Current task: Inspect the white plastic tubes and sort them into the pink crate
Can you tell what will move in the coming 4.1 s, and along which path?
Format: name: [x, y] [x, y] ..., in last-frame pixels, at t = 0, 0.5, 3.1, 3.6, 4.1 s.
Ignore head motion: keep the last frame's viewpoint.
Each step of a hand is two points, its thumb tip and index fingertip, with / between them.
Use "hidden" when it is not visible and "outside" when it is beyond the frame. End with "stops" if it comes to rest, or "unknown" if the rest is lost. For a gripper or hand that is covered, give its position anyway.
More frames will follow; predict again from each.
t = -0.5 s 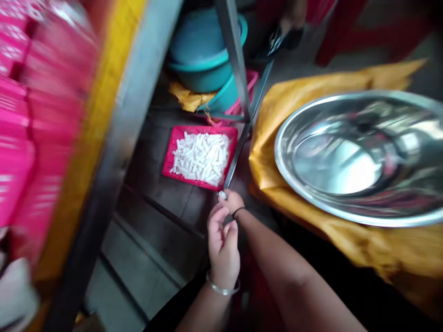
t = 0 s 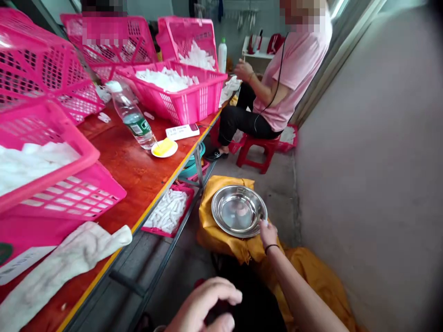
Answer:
white plastic tube: [196, 247] [237, 264] hidden outside hidden
left hand: [231, 318]/[242, 301] [217, 323]/[215, 279] unknown

